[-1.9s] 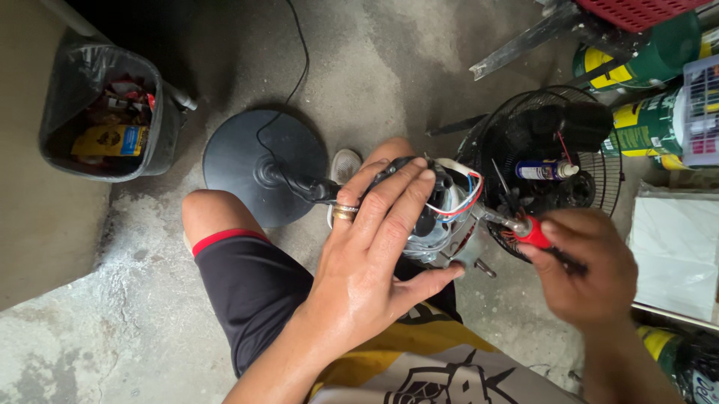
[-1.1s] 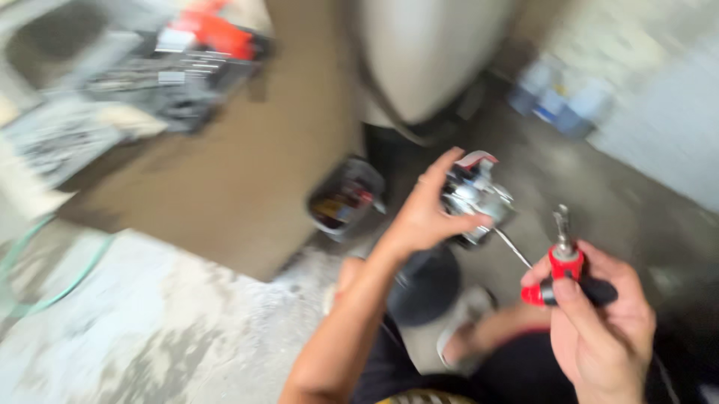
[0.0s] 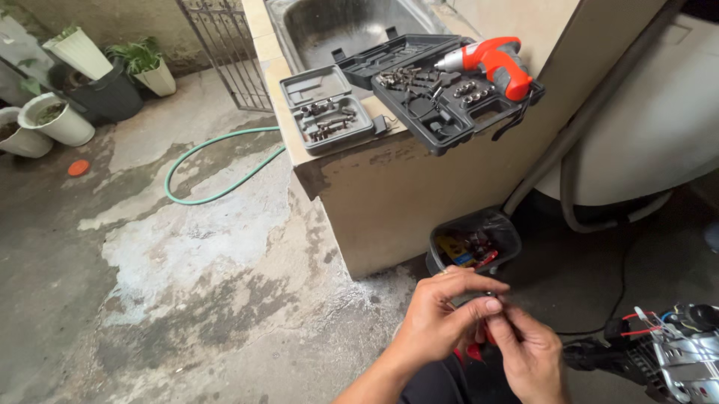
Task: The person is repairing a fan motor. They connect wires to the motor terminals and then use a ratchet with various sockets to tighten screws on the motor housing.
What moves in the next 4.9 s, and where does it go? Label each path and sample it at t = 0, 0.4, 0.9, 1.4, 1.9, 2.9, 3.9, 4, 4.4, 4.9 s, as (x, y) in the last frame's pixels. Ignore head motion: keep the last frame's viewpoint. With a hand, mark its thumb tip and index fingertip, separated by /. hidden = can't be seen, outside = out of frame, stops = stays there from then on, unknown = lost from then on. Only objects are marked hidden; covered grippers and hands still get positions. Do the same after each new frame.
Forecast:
red and black ratchet driver: (476, 340) (503, 353) (518, 368) (518, 383) (608, 330) (630, 388) (613, 356) (620, 371) outside outside
small chrome socket: hidden hidden hidden hidden (568, 275) (594, 352) (584, 324) (592, 336) (649, 403) outside
left hand: (498, 303)/(501, 285) (454, 85)/(448, 81) (444, 78)/(439, 82) (438, 62)/(431, 62) (552, 267)/(564, 275) (374, 74)/(387, 78) (403, 151)/(404, 136) (530, 305)/(533, 280) (628, 396)/(636, 388) outside
right hand: (492, 315)/(483, 299) (511, 328)/(497, 311) (527, 344)/(515, 326) (526, 360)/(513, 341) (569, 314)/(596, 289) (598, 369)/(605, 351) (588, 343)/(596, 327) (595, 350)/(606, 338) outside outside

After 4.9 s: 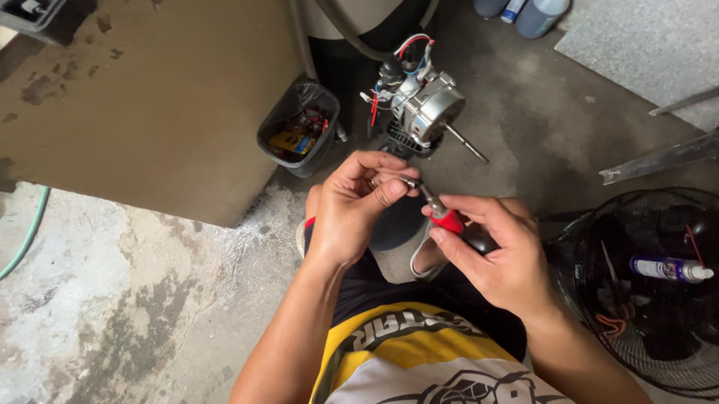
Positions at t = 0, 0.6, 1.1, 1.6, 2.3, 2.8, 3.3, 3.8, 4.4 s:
red and black ratchet driver: (449, 221) (465, 233) (456, 217) (446, 219) (435, 212) (442, 182) (436, 175) (412, 176) (426, 170)
small chrome socket: (409, 182) (424, 193) (408, 183) (408, 187) hidden hidden (363, 192) (352, 194) (384, 190)
metal socket adapter bit: hidden hidden hidden hidden (410, 189) (395, 194) (400, 190) (376, 197) (395, 188)
left hand: (401, 184)/(399, 165) (424, 191)/(418, 187) (394, 177)/(404, 175) (394, 180)/(401, 173) (397, 186)/(406, 183) (379, 187)/(390, 187) (356, 189)/(374, 171) (332, 186)/(360, 188) (382, 196)/(382, 185)
right hand: (437, 232)/(445, 197) (458, 229)/(459, 204) (445, 222)/(443, 192) (433, 226)/(432, 195) (420, 222)/(423, 194) (408, 208)/(411, 179) (405, 198)/(416, 183) (382, 204)/(388, 186) (398, 193)/(404, 179)

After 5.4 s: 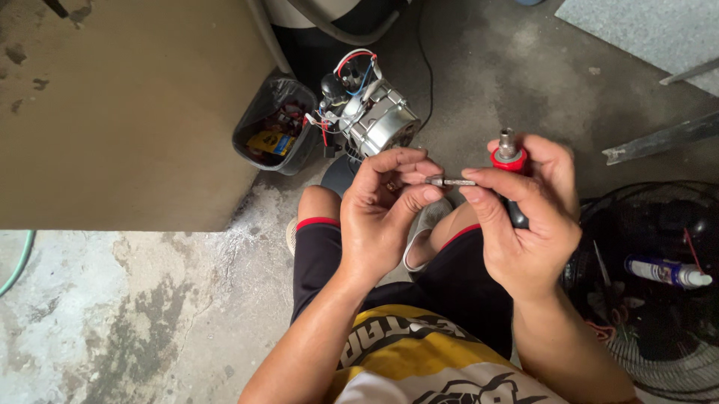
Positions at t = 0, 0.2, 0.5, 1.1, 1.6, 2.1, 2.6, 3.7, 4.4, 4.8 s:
red and black ratchet driver: (509, 164) (497, 173) (490, 175) (479, 124) (452, 128) (446, 138) (311, 137) (170, 144) (201, 165) (235, 164)
fan motor on pedestal stand: (375, 117) (375, 117) (375, 117) (375, 117) (363, 124) (354, 127) (304, 127) stops
small chrome socket: (435, 182) (436, 184) (434, 181) (440, 114) (418, 121) (423, 128) hidden hidden hidden hidden
metal socket adapter bit: (458, 182) (454, 188) (452, 188) (452, 120) (428, 129) (431, 137) hidden (157, 156) (184, 179) (217, 181)
left hand: (435, 191)/(420, 155) (434, 194)/(417, 158) (431, 192)/(425, 167) (383, 143)/(343, 98) (366, 148)/(346, 124) (361, 155)/(343, 133) (198, 160)/(198, 147) outside outside outside
right hand: (458, 185)/(473, 175) (452, 192)/(465, 177) (449, 194)/(464, 184) (455, 131)/(460, 123) (432, 138)/(438, 132) (440, 144)/(440, 139) (307, 162)/(301, 152) (171, 169)/(161, 156) (201, 191)/(190, 180) (236, 198)/(224, 183)

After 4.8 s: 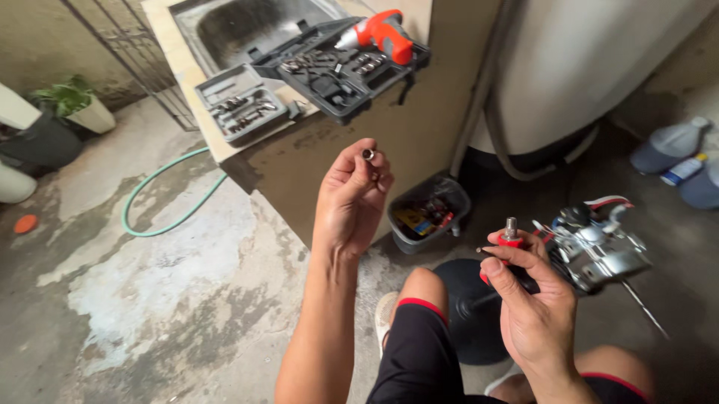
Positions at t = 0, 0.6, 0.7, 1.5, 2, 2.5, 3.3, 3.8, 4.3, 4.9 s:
red and black ratchet driver: (509, 246) (571, 274) (565, 275) (483, 233) (449, 221) (443, 222) (459, 227) (464, 227) (516, 242) outside
metal socket adapter bit: (483, 250) (542, 269) (538, 271) (460, 238) (427, 228) (420, 228) (437, 231) (442, 231) (491, 249) (659, 307)
wider chrome socket: (368, 155) (406, 158) (349, 128) hidden hidden hidden hidden hidden hidden hidden
small chrome socket: hidden hidden hidden hidden hidden hidden hidden hidden (407, 175) (632, 287)
left hand: (360, 159)/(371, 144) (405, 167)/(405, 152) (336, 144)/(338, 132) (257, 95)/(257, 81) (243, 90)/(244, 65) (251, 101)/(251, 91) (265, 90)/(279, 90) (257, 84)/(261, 79) (412, 183)/(411, 168) (612, 276)/(660, 278)
right hand: (492, 270)/(490, 255) (546, 289)/(550, 275) (542, 290)/(544, 277) (467, 255)/(467, 241) (435, 244)/(432, 229) (428, 247)/(425, 231) (444, 248)/(442, 233) (450, 249)/(448, 235) (493, 264)/(496, 248) (646, 318)/(677, 319)

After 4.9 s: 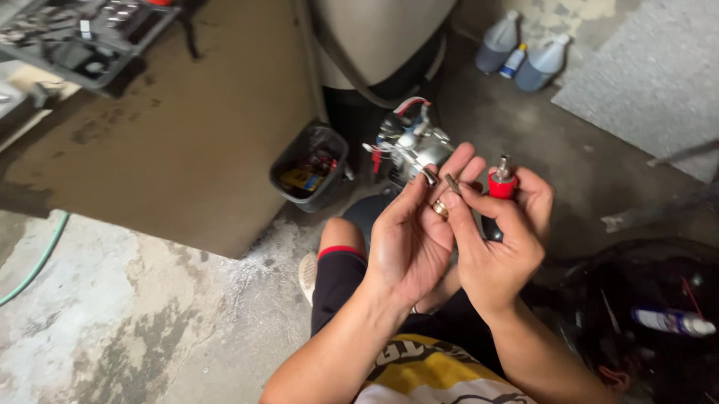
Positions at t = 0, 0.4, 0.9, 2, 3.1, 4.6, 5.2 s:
red and black ratchet driver: (501, 186) (536, 190) (514, 190) (489, 163) (491, 163) (510, 207) (544, 246)
fan motor on pedestal stand: (418, 148) (418, 148) (418, 148) (416, 167) (415, 160) hidden hidden
metal socket adapter bit: (453, 184) (487, 195) (479, 196) (471, 177) (475, 175) hidden hidden
small chrome socket: (429, 175) (467, 183) (472, 188) (440, 160) (449, 157) (460, 216) (457, 232)
left hand: (415, 172)/(443, 159) (451, 181)/(475, 178) (462, 194)/(467, 186) (414, 196)/(400, 166) (422, 193)/(410, 163) (377, 290)/(373, 293) (391, 304)/(386, 306)
right hand: (448, 198)/(464, 189) (475, 211)/(503, 199) (470, 206)/(487, 188) (482, 182)/(483, 175) (486, 179)/(490, 174) (514, 209)/(516, 200) (548, 245)/(549, 243)

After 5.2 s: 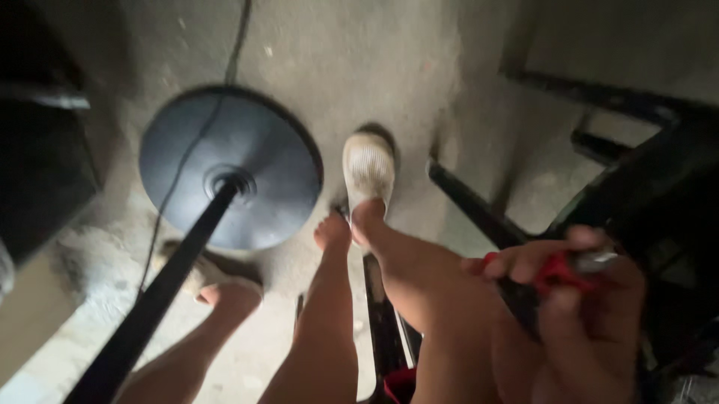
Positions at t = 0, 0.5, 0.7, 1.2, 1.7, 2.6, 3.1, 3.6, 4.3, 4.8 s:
red and black ratchet driver: (553, 276) (380, 209) (380, 338) outside outside outside outside outside outside outside
small chrome socket: (340, 210) outside outside outside outside outside outside outside outside outside
left hand: (339, 213)/(334, 214) (347, 215)/(351, 215) (290, 294)/(309, 305) outside outside outside outside outside outside outside
right hand: (566, 284)/(568, 245) (368, 213)/(376, 168) (341, 344)/(355, 303) outside outside outside outside outside outside outside

